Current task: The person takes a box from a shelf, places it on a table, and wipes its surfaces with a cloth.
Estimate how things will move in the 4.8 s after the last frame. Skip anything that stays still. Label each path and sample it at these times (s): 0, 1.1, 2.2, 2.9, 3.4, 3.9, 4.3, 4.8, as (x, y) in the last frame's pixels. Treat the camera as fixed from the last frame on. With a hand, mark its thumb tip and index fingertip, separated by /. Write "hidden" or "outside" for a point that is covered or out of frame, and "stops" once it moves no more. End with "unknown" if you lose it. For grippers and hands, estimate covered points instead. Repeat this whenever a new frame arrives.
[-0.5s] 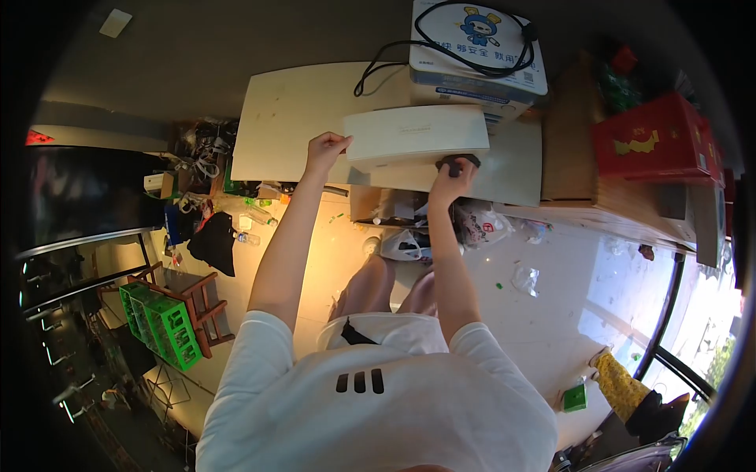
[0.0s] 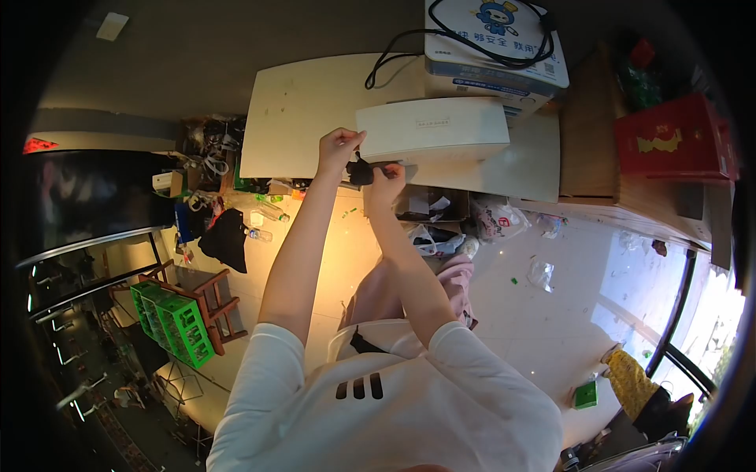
white gift box with teal label: (432, 135) (433, 133) (437, 178) (392, 181) (379, 162) (380, 160) (367, 169) (338, 171)
dark cleaning cloth: (361, 172) (536, 165) (526, 165) stops
left hand: (364, 133)/(358, 138) (365, 133)/(358, 135) (374, 184)/(364, 200) (337, 215)/(334, 215) (330, 197)/(320, 203) (329, 160)/(322, 164) (317, 186)/(313, 189) (308, 207)/(306, 211)
right hand: (377, 169)/(387, 166) (535, 169)/(540, 158) (510, 176)/(505, 187) (463, 185)/(462, 180) (436, 186)/(447, 176) (396, 196)/(419, 194) (379, 202)/(407, 196) (355, 190)/(392, 174)

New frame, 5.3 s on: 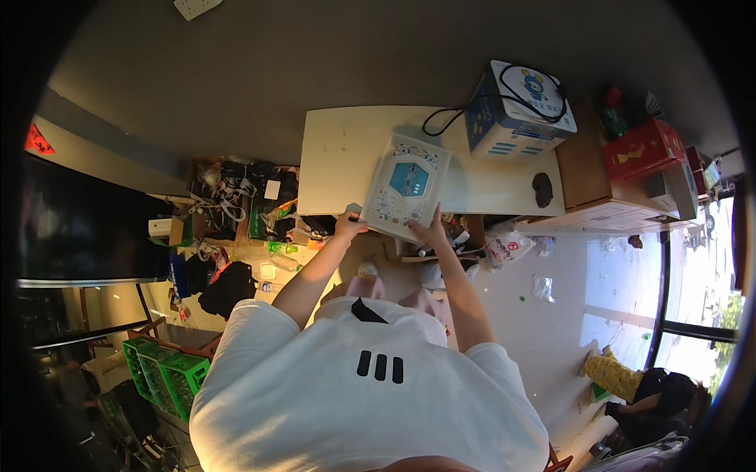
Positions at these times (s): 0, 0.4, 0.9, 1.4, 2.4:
white gift box with teal label: (406, 185) (404, 185) (384, 175) (333, 147) (320, 127)
left hand: (366, 221)/(360, 217) (359, 225)/(359, 219) (344, 214)/(341, 214) (305, 190)/(299, 192) (295, 170)/(286, 163)
right hand: (410, 224)/(439, 202) (419, 246)/(438, 214) (408, 227)/(418, 198) (364, 194)/(370, 161) (348, 174)/(350, 141)

